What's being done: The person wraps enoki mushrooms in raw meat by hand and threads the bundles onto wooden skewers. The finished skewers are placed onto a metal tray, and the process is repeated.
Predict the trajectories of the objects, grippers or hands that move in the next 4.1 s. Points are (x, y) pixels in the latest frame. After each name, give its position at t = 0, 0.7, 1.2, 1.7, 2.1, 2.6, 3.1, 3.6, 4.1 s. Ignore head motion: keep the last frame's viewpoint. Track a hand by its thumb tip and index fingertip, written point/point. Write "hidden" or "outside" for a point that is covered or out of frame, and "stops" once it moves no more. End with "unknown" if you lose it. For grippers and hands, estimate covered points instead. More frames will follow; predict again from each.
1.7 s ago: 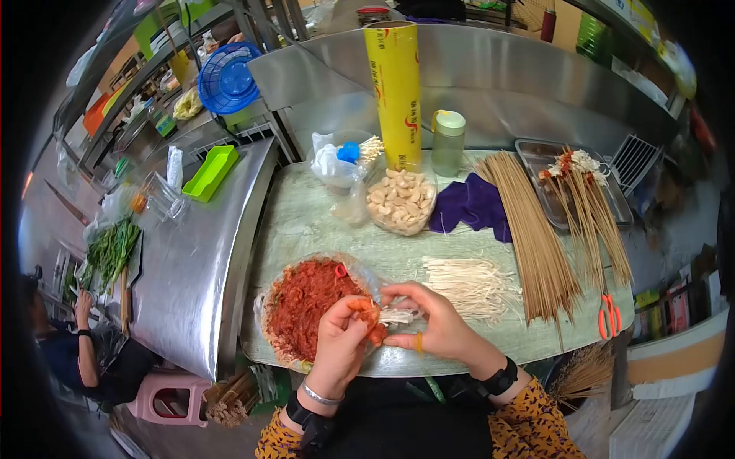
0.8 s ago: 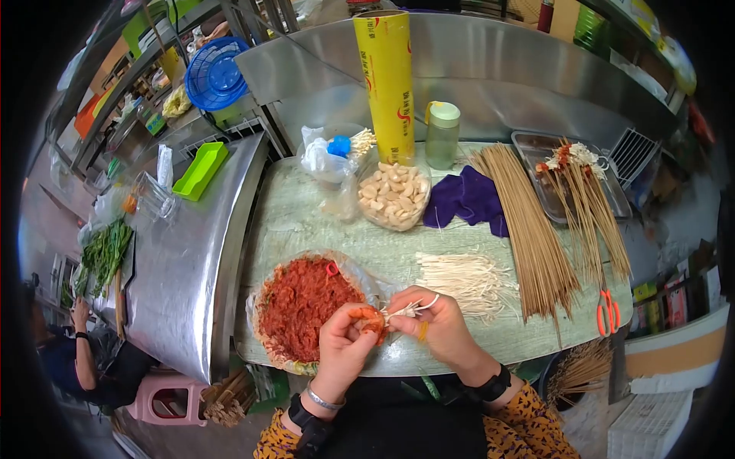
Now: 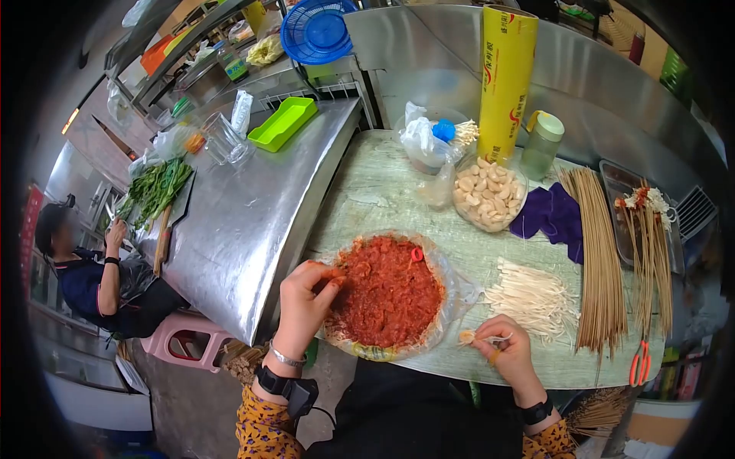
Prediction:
small bunch of enoki mushrooms: (482, 339) (481, 341) (481, 340) (481, 340) (481, 339) (481, 339) (469, 341) (428, 327) (423, 299)
piece of red marinated meat: hidden hidden hidden hidden (356, 237) (360, 262) (380, 289) (412, 327) (405, 309)
left hand: (334, 281)/(336, 273) (338, 275)/(343, 270) (341, 273)/(346, 266) (381, 253)/(388, 243) (360, 244)/(368, 244) (357, 271)/(369, 259) (381, 295)/(391, 294) (409, 334)/(417, 321) (397, 314)/(405, 299)
right hand: (475, 346)/(481, 341) (476, 347)/(481, 342) (476, 346)/(480, 342) (477, 346)/(482, 341) (477, 346)/(482, 341) (476, 346)/(483, 341) (468, 349)/(471, 342) (434, 336)/(434, 328) (518, 303)/(518, 290)

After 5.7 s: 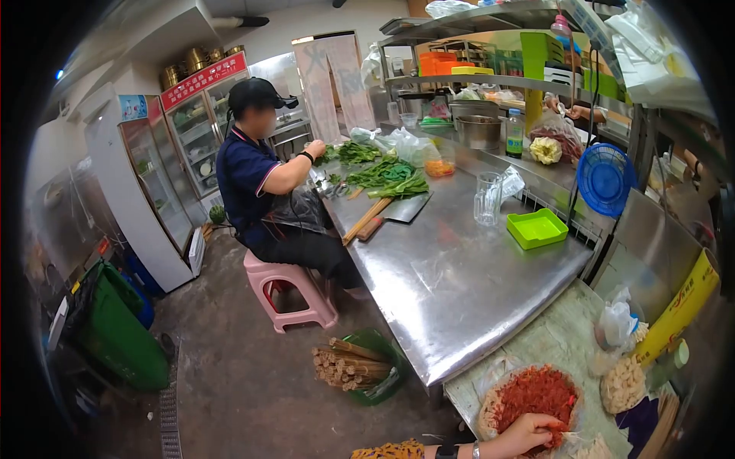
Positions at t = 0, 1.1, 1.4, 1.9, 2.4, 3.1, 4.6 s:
small bunch of enoki mushrooms: hidden (563, 426) (562, 433) (567, 428) (566, 411) (569, 415) (615, 410)
piece of red marinated meat: hidden (548, 425) (549, 432) (553, 427) (551, 419) (555, 427) (606, 415)
pair of wooden skewers: hidden outside (631, 452) (635, 453) outside outside outside

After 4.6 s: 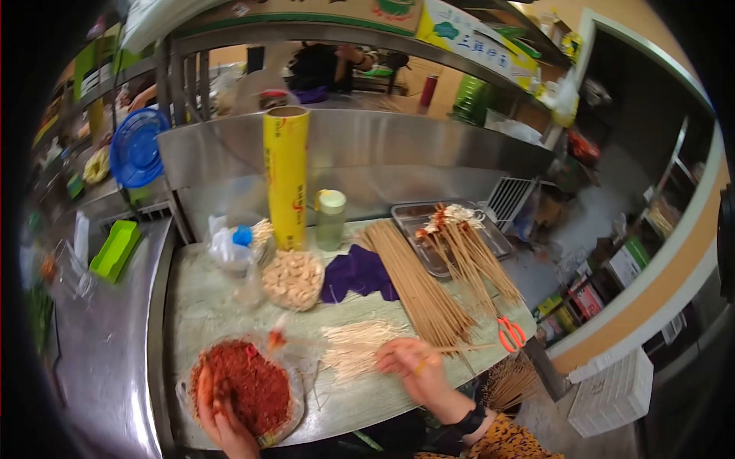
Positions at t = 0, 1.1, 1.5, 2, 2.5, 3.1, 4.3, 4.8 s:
small bunch of enoki mushrooms: hidden hidden (338, 322) (368, 281) (323, 346) (304, 380) (337, 402) (338, 403)
left hand: (216, 407)/(207, 382) (226, 405)/(221, 385) (224, 405)/(223, 388) (225, 406)/(226, 391) (246, 404)/(241, 384) (293, 397)/(290, 381) (194, 409)/(191, 400) (233, 408)/(228, 399)
right hand: (400, 347)/(388, 347) (344, 324)/(340, 317) (343, 324)/(338, 319) (364, 276)/(362, 269) (334, 334)/(327, 330) (307, 390)/(303, 382) (336, 408)/(336, 401) (338, 409)/(338, 400)

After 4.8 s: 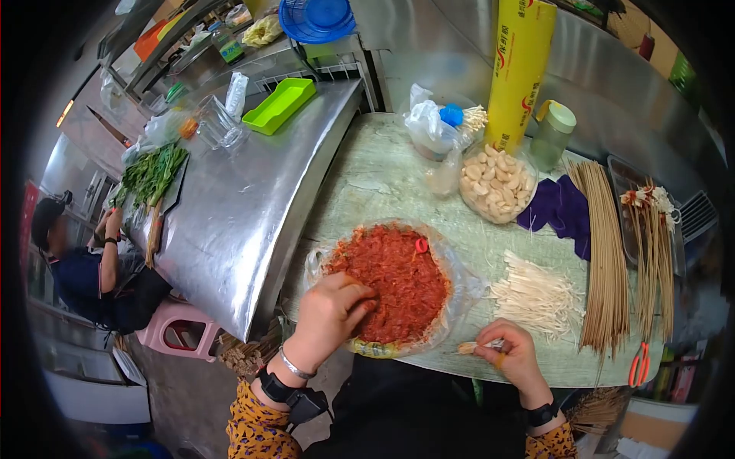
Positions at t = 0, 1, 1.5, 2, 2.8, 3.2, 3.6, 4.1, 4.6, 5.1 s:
small bunch of enoki mushrooms: (481, 347) (482, 345) (482, 345) (483, 346) (428, 332) (430, 306) (432, 303) (430, 302) (432, 300) (414, 278)
piece of red marinated meat: hidden (340, 272) (342, 291) (350, 288) (408, 333) (409, 317) (408, 309) (408, 309) (411, 310) (394, 293)
pair of wooden skewers: hidden hidden hidden hidden hidden hidden hidden hidden (664, 212) (533, 301)
left hand: (367, 306)/(368, 294) (342, 274)/(343, 268) (344, 289)/(347, 282) (351, 294)/(353, 285) (404, 339)/(413, 322) (401, 317)/(406, 305) (403, 315)/(406, 301) (404, 315)/(405, 302) (402, 314)/(408, 301) (386, 296)/(391, 278)
right hand: (476, 353)/(483, 344) (478, 352)/(485, 344) (478, 353)/(484, 344) (479, 353)/(484, 345) (431, 341)/(437, 332) (522, 297)/(527, 282) (613, 261)/(617, 258) (611, 262)/(617, 264) (643, 245)/(640, 250) (478, 319)/(474, 314)

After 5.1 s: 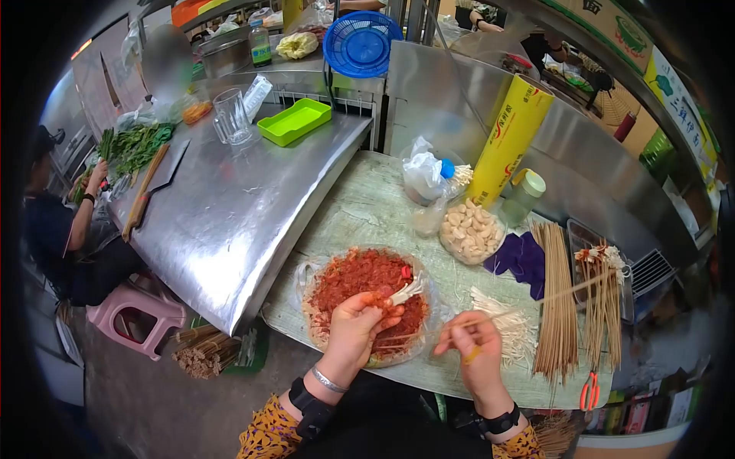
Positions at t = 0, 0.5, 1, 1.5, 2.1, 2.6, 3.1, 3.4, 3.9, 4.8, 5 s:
small bunch of enoki mushrooms: (405, 294) (413, 312) (418, 307) (407, 291) (404, 287) (406, 287) (404, 284) (403, 281) (403, 279) (570, 215) hidden
piece of red marinated meat: (387, 305) (399, 315) (402, 313) (394, 306) (394, 306) (397, 308) (391, 301) (391, 297) (389, 297) (558, 223) hidden
pair of wooden skewers: (505, 313) (519, 304) (527, 304) (517, 325) (508, 334) (510, 334) (478, 362) (471, 381) (476, 382) (587, 308) (610, 304)
left hand: (380, 307)/(386, 292) (392, 320)/(397, 305) (393, 318)/(401, 301) (383, 310)/(391, 292) (382, 306)/(392, 295) (384, 308)/(397, 297) (385, 311)/(390, 293) (385, 312)/(389, 292) (384, 311)/(387, 291) (354, 304)/(348, 272) (356, 305)/(350, 276)
right hand: (462, 326)/(457, 323) (494, 294)/(480, 295) (493, 298)/(479, 300) (493, 313)/(479, 311) (488, 321)/(474, 319) (485, 322)/(472, 320) (464, 337)/(455, 333) (440, 347)/(434, 342) (429, 345)/(427, 336) (600, 319)/(593, 309) (616, 297)/(611, 289)

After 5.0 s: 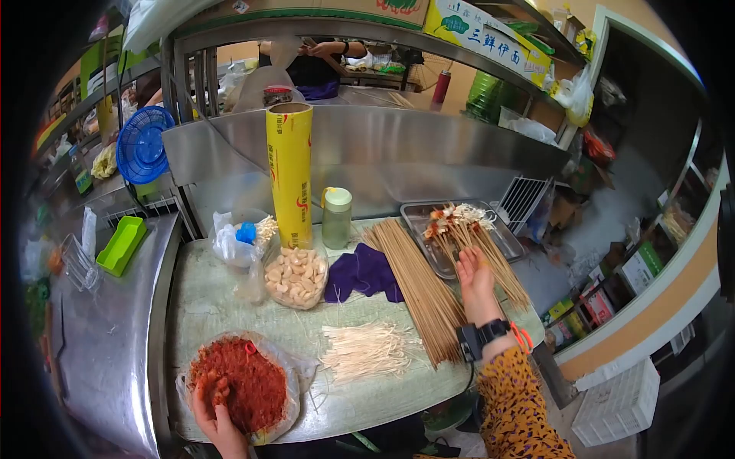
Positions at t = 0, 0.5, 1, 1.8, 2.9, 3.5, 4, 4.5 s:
small bunch of enoki mushrooms: hidden hidden (331, 327) (353, 299) (302, 381) (307, 378) (324, 396) (332, 400)
left hand: (216, 400)/(200, 377) (218, 402)/(206, 378) (221, 404)/(212, 383) (222, 403)/(215, 383) (277, 388)/(277, 376) (284, 393)/(280, 379) (249, 418)/(242, 398) (193, 386)/(188, 381)
right hand: (481, 252)/(473, 247) (390, 286)/(387, 284) (336, 331)/(336, 322) (354, 294)/(348, 284) (298, 396)/(291, 371) (304, 407)/(286, 369) (320, 405)/(320, 397) (330, 408)/(330, 402)

